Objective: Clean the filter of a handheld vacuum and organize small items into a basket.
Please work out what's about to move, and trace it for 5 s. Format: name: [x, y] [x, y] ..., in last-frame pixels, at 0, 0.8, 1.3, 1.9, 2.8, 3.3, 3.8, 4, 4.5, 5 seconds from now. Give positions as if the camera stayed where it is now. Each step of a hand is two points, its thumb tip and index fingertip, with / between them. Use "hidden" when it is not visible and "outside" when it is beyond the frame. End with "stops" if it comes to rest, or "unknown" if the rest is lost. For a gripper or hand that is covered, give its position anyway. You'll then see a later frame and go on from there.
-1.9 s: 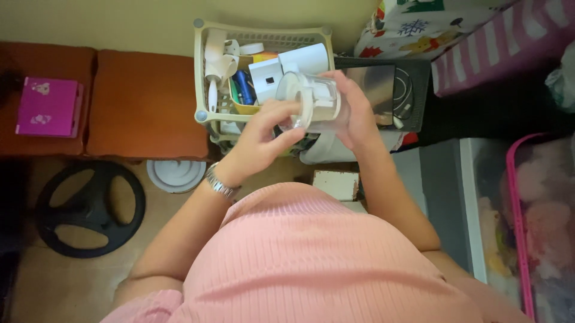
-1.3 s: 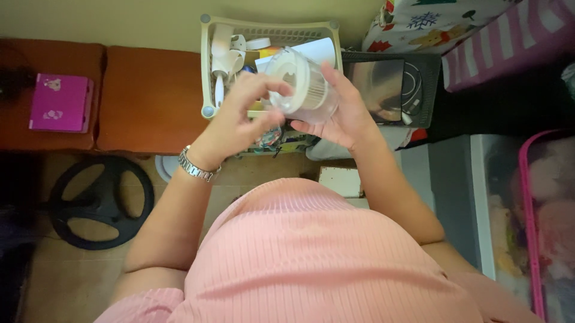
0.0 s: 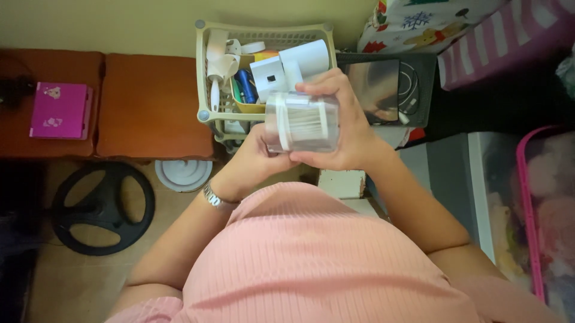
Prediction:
clear plastic dust cup: [303, 122] [313, 102] [313, 142] [304, 168] [326, 157] [322, 153] [314, 146] [319, 141] [321, 136] [309, 169]
white pleated filter: [303, 122] [310, 101] [309, 140] [305, 166] [316, 157] [319, 153] [312, 147] [318, 141] [323, 135] [311, 167]
left hand: [301, 158]/[312, 133] [312, 142]/[297, 114] [316, 165]/[301, 138] [310, 194]/[295, 174] [315, 154]/[312, 124] [310, 145]/[311, 123] [291, 128]/[286, 115] [295, 140]/[298, 133] [310, 154]/[298, 122] [304, 151]/[307, 150]
right hand: [295, 154]/[309, 89] [322, 120]/[316, 72] [317, 147]/[316, 120] [314, 180]/[310, 151] [344, 132]/[305, 133] [348, 130]/[309, 118] [331, 122]/[303, 130] [340, 115]/[307, 123] [333, 120]/[296, 127] [321, 151]/[321, 145]

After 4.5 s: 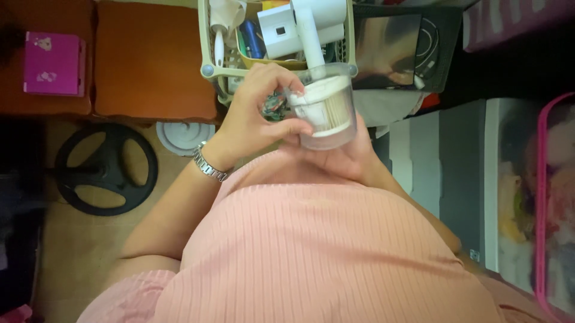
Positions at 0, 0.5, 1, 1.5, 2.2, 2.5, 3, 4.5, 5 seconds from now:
clear plastic dust cup: [323, 108] [308, 146] [304, 148] [309, 137] [341, 136] [323, 149] [312, 172] [310, 113] [335, 127]
white pleated filter: [325, 107] [311, 144] [304, 147] [309, 137] [338, 135] [323, 150] [312, 173] [308, 109] [335, 127]
left hand: [310, 130]/[297, 92] [303, 126]/[306, 125] [292, 132]/[298, 133] [292, 101]/[304, 111] [320, 180]/[329, 157] [306, 179]/[326, 155] [299, 210]/[310, 186] [305, 128]/[301, 114] [311, 137]/[332, 126]
right hand: [338, 89]/[295, 97] [322, 126]/[323, 119] [311, 99]/[318, 118] [320, 126]/[298, 96] [342, 157]/[303, 105] [330, 162]/[290, 141] [320, 192]/[286, 170] [310, 132]/[319, 81] [346, 137]/[322, 117]

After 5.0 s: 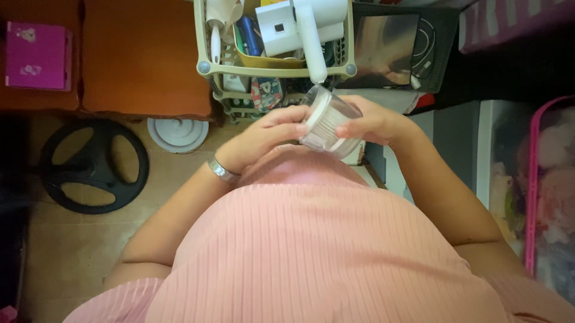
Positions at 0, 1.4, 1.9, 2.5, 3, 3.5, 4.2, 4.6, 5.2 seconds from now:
clear plastic dust cup: [330, 123] [347, 140] [344, 103] [339, 92] [340, 102] [342, 101] [335, 101] [332, 102] [345, 92]
white pleated filter: [329, 123] [237, 91] [306, 69] [328, 112] [331, 94] [340, 92] [332, 97] [329, 98] [343, 87]
left hand: [304, 133]/[326, 121] [265, 98]/[270, 85] [279, 61]/[282, 52] [313, 89]/[314, 89] [337, 121]/[332, 59] [346, 112]/[347, 54] [316, 114]/[314, 107] [319, 109]/[322, 94] [269, 15]/[267, 4]
right hand: [340, 133]/[316, 113] [340, 170]/[334, 121] [327, 139]/[345, 70] [315, 137]/[329, 77] [314, 132]/[335, 72] [315, 127]/[344, 68] [306, 134]/[338, 63] [304, 130]/[330, 66] [320, 117]/[355, 64]

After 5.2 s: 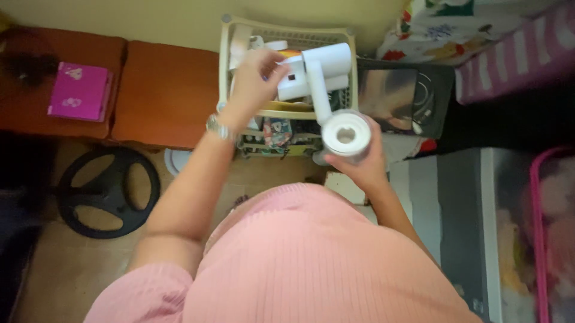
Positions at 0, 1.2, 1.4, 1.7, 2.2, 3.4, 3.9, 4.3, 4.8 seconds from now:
clear plastic dust cup: [348, 139] [343, 127] [348, 126] [346, 125] [330, 127] [328, 115] [327, 120] [322, 122] [315, 108]
white pleated filter: [346, 135] [342, 123] [347, 122] [343, 121] [331, 131] [331, 119] [329, 125] [323, 123] [319, 104]
white perforated filter cap: [276, 45] [285, 40] [286, 38] [347, 69] [328, 90] [328, 89] [326, 93] [319, 97] [321, 81]
left hand: [285, 73]/[284, 65] [288, 55]/[276, 39] [288, 51]/[278, 30] [345, 101]/[348, 70] [334, 124]/[338, 94] [333, 113]/[315, 83] [335, 116]/[338, 92] [319, 62]/[334, 29] [309, 125]/[304, 60]
right hand: [325, 160]/[357, 116] [327, 143]/[356, 107] [329, 141]/[360, 107] [325, 138]/[357, 104] [311, 141]/[330, 102] [309, 130]/[336, 86] [302, 134]/[326, 91] [306, 138]/[328, 94] [310, 118]/[325, 92]

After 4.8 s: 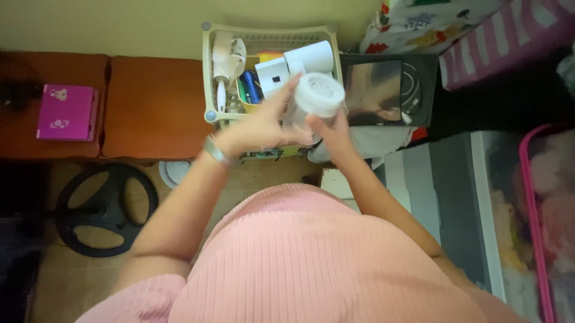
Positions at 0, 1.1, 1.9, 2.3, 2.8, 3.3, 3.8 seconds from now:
clear plastic dust cup: [312, 112] [263, 75] [274, 79] [268, 77] [273, 80] [210, 148] [149, 165]
white pleated filter: [315, 108] [273, 74] [280, 80] [274, 77] [278, 79] [213, 148] [153, 165]
white perforated filter cap: [320, 91] [289, 71] [301, 78] [293, 76] [295, 78] hidden hidden
white handheld vacuum body: [295, 67] [310, 75] [320, 84] [311, 82] [318, 85] [250, 141] [177, 161]
left hand: [308, 132]/[297, 65] [269, 98]/[266, 55] [236, 55]/[234, 38] [255, 43]/[245, 6] [278, 87]/[258, 42] [259, 211]/[225, 182] [202, 208]/[179, 182]
right hand: [308, 121]/[320, 93] [305, 114]/[303, 110] [309, 124]/[308, 120] [301, 125]/[302, 120] [310, 130]/[309, 125] [248, 189]/[251, 172] [202, 200]/[201, 197]

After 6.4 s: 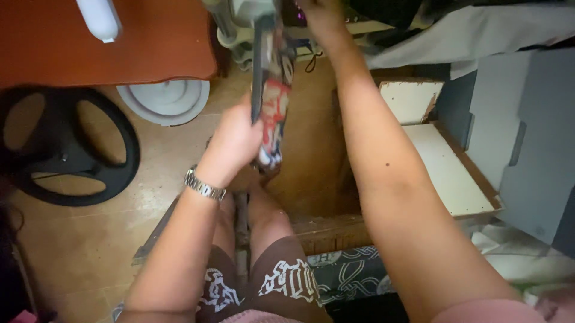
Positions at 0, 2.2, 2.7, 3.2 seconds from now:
right hand: outside [377, 35]/[377, 33] unknown

